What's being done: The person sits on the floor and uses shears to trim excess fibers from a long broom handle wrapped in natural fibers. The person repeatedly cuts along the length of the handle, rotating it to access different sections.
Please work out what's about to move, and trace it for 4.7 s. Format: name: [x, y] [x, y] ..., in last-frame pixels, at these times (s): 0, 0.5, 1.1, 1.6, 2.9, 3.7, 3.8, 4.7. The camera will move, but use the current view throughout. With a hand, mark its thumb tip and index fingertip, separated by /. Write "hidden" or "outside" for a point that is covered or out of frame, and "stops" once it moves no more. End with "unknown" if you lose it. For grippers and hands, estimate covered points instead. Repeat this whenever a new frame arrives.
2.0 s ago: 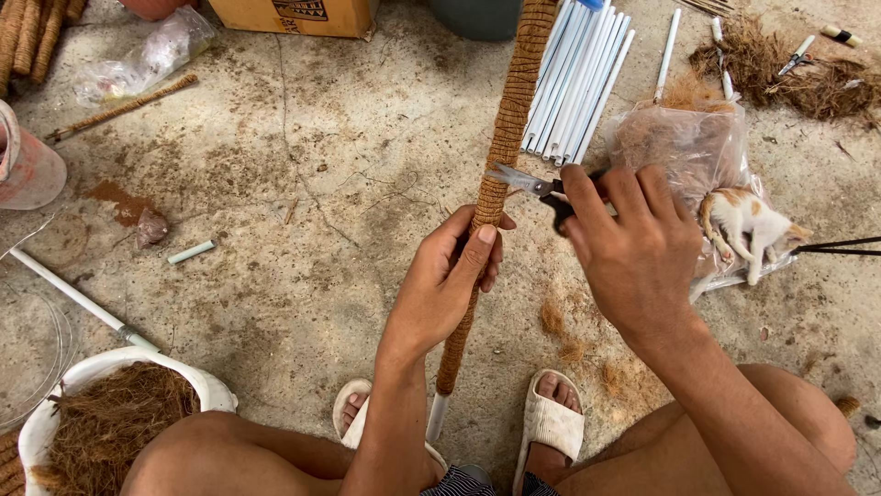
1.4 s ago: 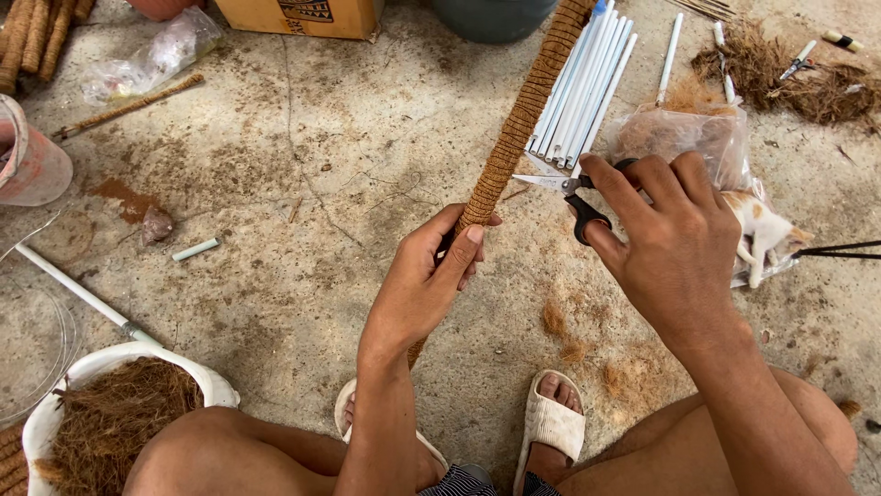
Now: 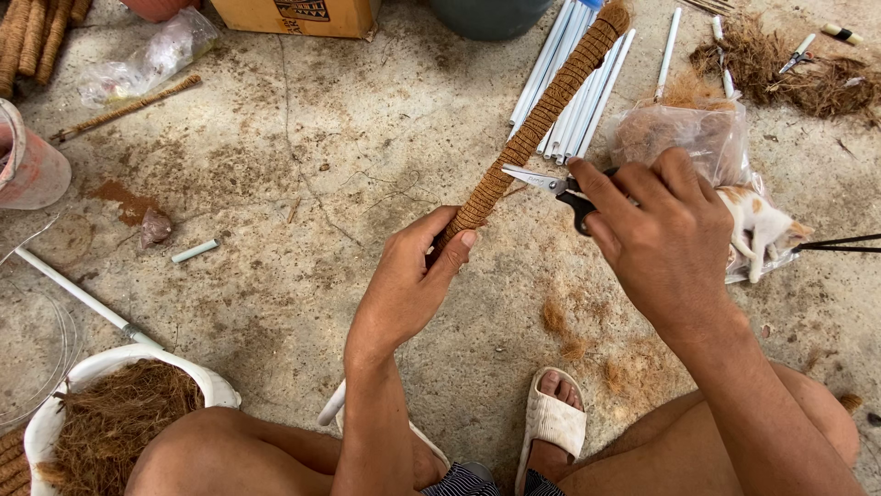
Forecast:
fiber-wrapped pole: [476, 209] [481, 212] [486, 201] [490, 205] [485, 209] [463, 214] [459, 216] [453, 223]
black-handled scissors: [563, 186] [574, 175] [559, 183] [585, 163] [641, 138] [629, 149] [629, 149] [609, 159]
left hand: [473, 237]/[474, 245] [477, 240]/[478, 245] [475, 238]/[473, 210] [480, 239]/[482, 210] [470, 247]/[469, 211] [453, 248]/[453, 215] [454, 244]/[453, 212] [447, 240]/[454, 213]
right hand: [579, 207]/[582, 169] [593, 202]/[600, 164] [572, 208]/[587, 168] [594, 186]/[615, 155] [625, 173]/[669, 131] [639, 173]/[659, 136] [640, 174]/[658, 142] [614, 207]/[637, 149]

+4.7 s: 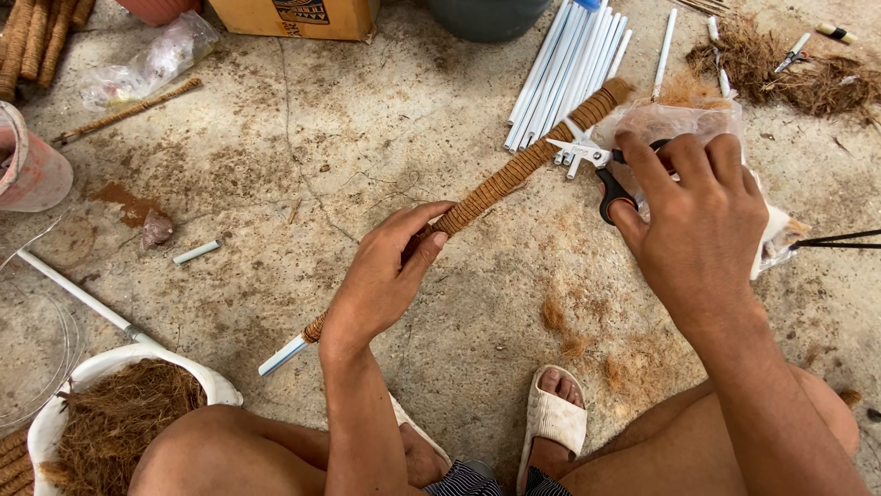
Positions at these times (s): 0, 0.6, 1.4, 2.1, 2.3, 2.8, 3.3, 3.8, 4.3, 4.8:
fiber-wrapped pole: [449, 223] [444, 218] [447, 224] [444, 227] [442, 225] [441, 224] [455, 218] [454, 219] [454, 221] [443, 186]
black-handled scissors: [603, 158] [592, 162] [584, 164] [556, 184] [556, 185] [560, 180] [515, 217] [515, 216] [526, 210] [548, 198]
left hand: [443, 241]/[450, 214] [442, 235]/[443, 221] [446, 239]/[447, 223] [453, 243]/[449, 219] [450, 242]/[443, 217] [448, 241]/[445, 216] [458, 239]/[456, 216] [457, 240]/[457, 216] [457, 240]/[463, 215] [433, 202]/[465, 198]
right hand: [609, 206]/[630, 148] [600, 207]/[620, 163] [596, 192]/[606, 158] [566, 224]/[580, 174] [570, 218]/[577, 180] [568, 220]/[583, 176] [522, 252]/[537, 195] [531, 237]/[536, 200] [544, 234]/[547, 199] [527, 233]/[549, 196]

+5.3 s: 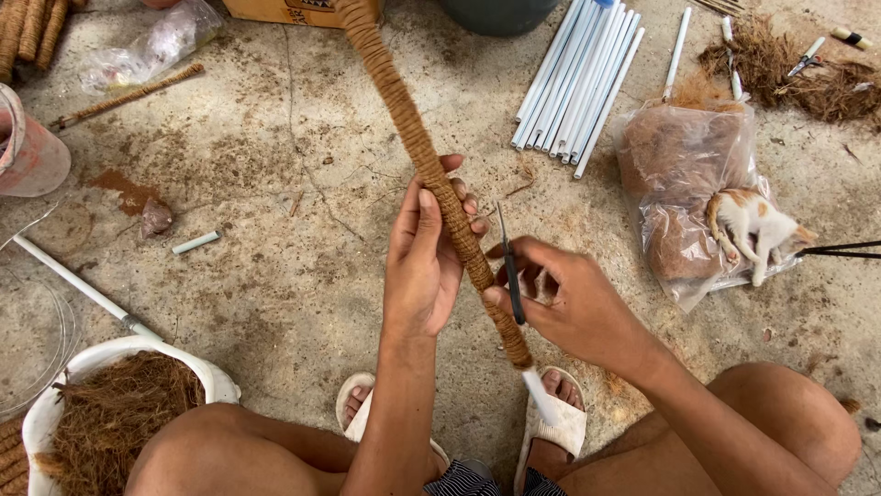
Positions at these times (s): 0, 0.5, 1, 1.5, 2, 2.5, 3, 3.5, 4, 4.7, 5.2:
fiber-wrapped pole: [438, 186] [482, 183] [490, 175] [484, 166] [478, 165] [473, 170] [458, 175] [453, 181] [459, 186] [465, 193] [461, 199]
black-handled scissors: [509, 262] [530, 208] [537, 180] [542, 160] [524, 169] [522, 165] [522, 170] [530, 167] [529, 166] [549, 139] [548, 134]
left hand: [432, 189]/[455, 158] [468, 208]/[491, 183] [468, 207]/[492, 189] [477, 209]/[489, 188] [454, 192]/[475, 193] [469, 199]/[472, 199] [459, 196]/[457, 191] [453, 199]/[452, 200] [457, 207]/[457, 202] [461, 207]/[468, 217] [456, 211]/[477, 210]
right hand: [493, 298]/[497, 276] [547, 222]/[547, 190] [546, 196]/[554, 168] [550, 187]/[566, 149] [530, 193]/[549, 152] [533, 194]/[548, 151] [539, 190]/[543, 159] [546, 179]/[545, 152] [539, 180]/[550, 153] [563, 149]/[571, 124] [562, 152]/[571, 131]

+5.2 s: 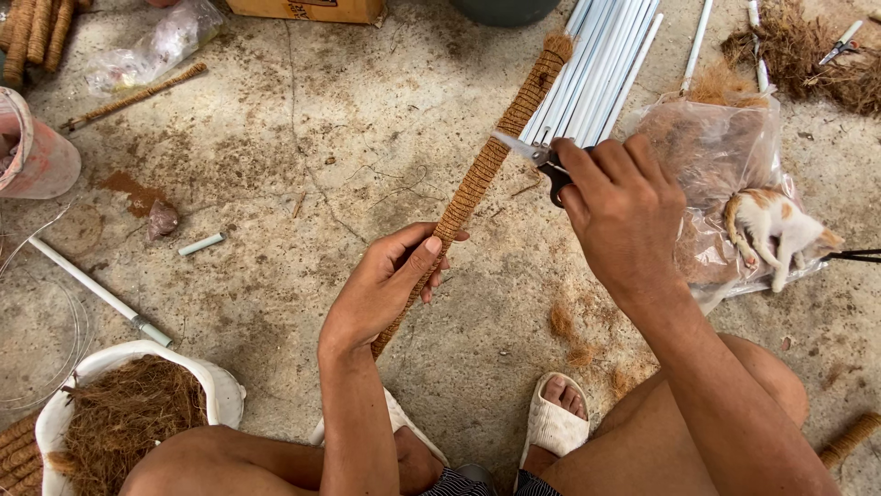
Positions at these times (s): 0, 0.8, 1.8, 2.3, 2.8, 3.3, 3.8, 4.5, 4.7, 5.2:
fiber-wrapped pole: [447, 229] [443, 235] [426, 234] [424, 236] [422, 236] [420, 235] [410, 243] [403, 247] [404, 243] [443, 216]
black-handled scissors: [542, 157] [553, 154] [561, 158] [554, 159] [556, 158] [559, 158] [549, 170] [541, 179] stops
left hand: [441, 243]/[465, 238] [445, 249]/[455, 243] [437, 251]/[431, 223] [437, 249]/[429, 221] [437, 247]/[428, 219] [436, 247]/[426, 217] [436, 250]/[426, 218] [434, 254]/[425, 214] [435, 252]/[425, 215] [433, 228]/[452, 206]
right hand: [557, 176]/[567, 153] [561, 183]/[578, 145] [566, 178]/[579, 150] [568, 180]/[572, 150] [564, 180]/[572, 147] [562, 182]/[575, 151] [555, 195]/[566, 162] [555, 219]/[567, 175] [556, 204]/[562, 173] [543, 219]/[561, 162]

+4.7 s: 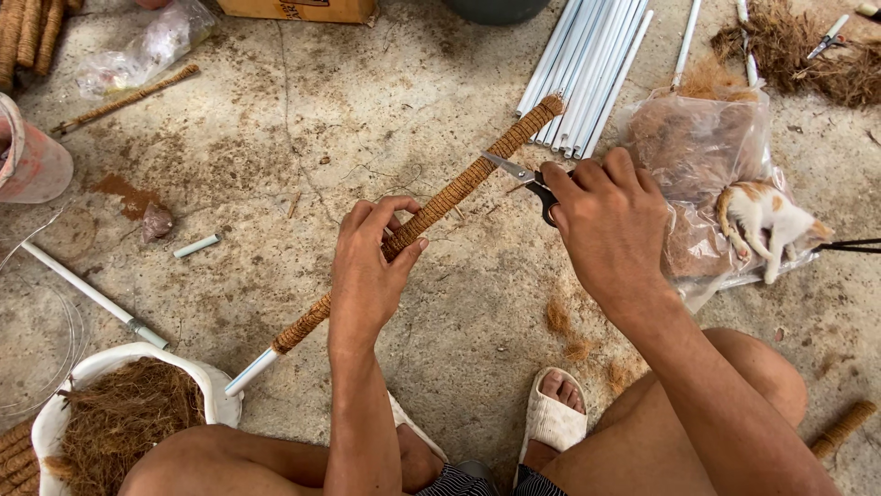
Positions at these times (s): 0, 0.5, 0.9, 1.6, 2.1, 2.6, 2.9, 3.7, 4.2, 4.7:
fiber-wrapped pole: [399, 241] [437, 213] [452, 222] [440, 214] stops
black-handled scissors: [533, 178] [529, 172] [524, 173] [543, 166] [496, 198] [496, 196] [494, 201] [496, 199] [502, 190] [483, 218]
left hand: [430, 249]/[419, 212] [427, 225]/[446, 203] [445, 229]/[472, 226] [430, 220]/[464, 212] [433, 220]/[466, 215] [434, 219]/[464, 215] [436, 218]/[459, 213] [435, 218]/[456, 212] [436, 220]/[457, 212] [423, 214]/[450, 208]
right hand: [548, 200]/[554, 170] [536, 215]/[552, 158] [533, 186]/[544, 162] [536, 197]/[563, 164] [515, 210]/[519, 177] [513, 208]/[518, 177] [510, 228]/[517, 184] [511, 228]/[517, 182] [516, 215]/[525, 180] [504, 242]/[499, 198]

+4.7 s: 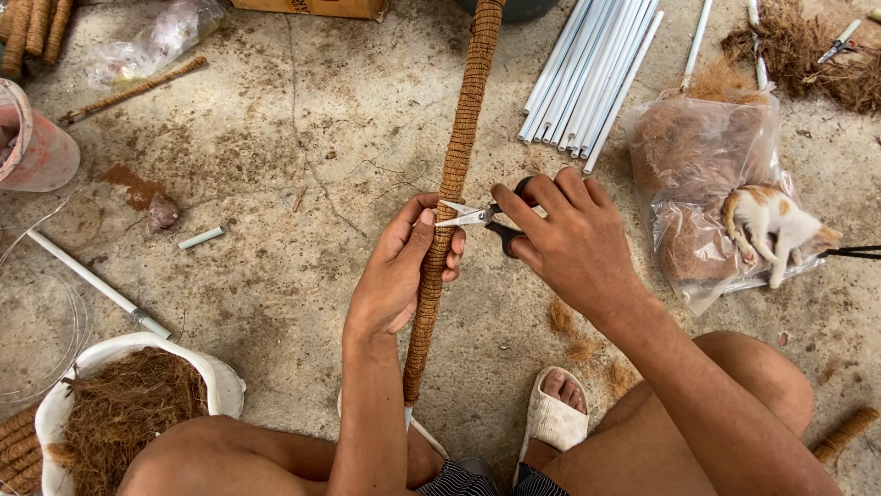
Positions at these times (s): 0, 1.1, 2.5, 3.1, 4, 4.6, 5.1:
fiber-wrapped pole: [447, 207] [435, 216] stops
left hand: [428, 211]/[455, 206] [417, 207]/[442, 200] [417, 207]/[449, 208] [415, 210]/[444, 204] [410, 210]/[440, 203] [413, 207]/[445, 206] [420, 208]/[452, 207]
right hand: [508, 241]/[504, 196] [501, 258]/[495, 210] [495, 245]/[493, 213] [493, 253]/[493, 217] [496, 246]/[491, 214] [501, 255]/[494, 218] [507, 247]/[505, 205]

